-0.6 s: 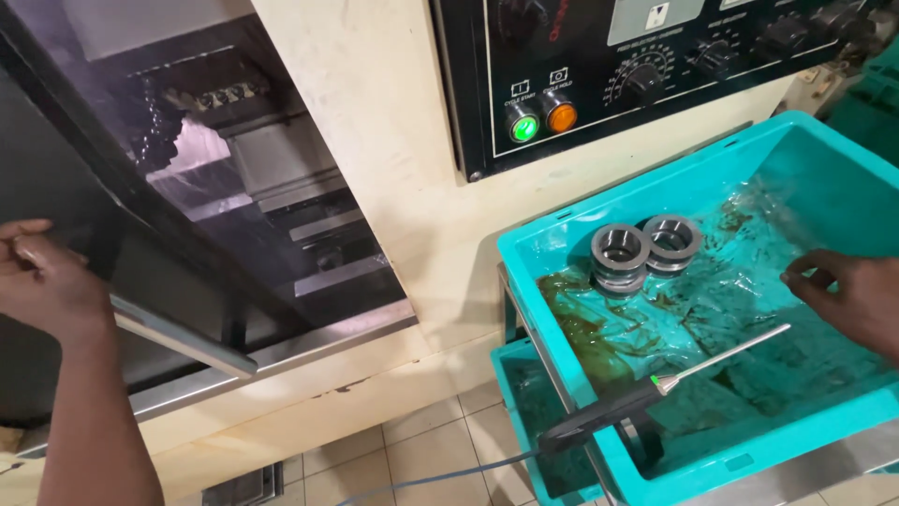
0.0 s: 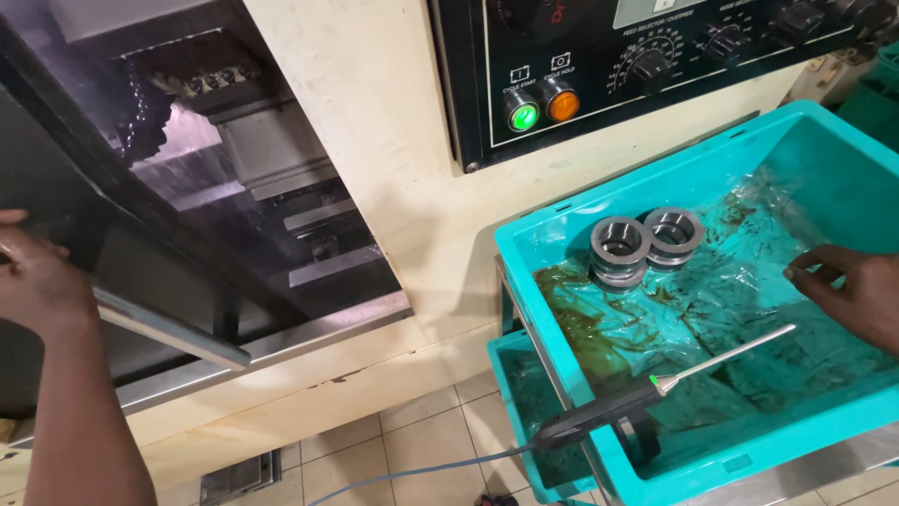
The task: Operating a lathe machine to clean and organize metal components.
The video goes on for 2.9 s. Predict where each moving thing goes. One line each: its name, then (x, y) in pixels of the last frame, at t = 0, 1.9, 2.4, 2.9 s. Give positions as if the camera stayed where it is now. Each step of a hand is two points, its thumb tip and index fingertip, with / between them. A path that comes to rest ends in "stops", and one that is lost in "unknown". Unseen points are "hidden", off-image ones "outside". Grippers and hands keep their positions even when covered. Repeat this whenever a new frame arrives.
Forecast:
black sliding lathe door with metal handle: (110, 260) (41, 259) outside outside
left hand: (4, 239)/(37, 232) outside/(3, 234) outside outside

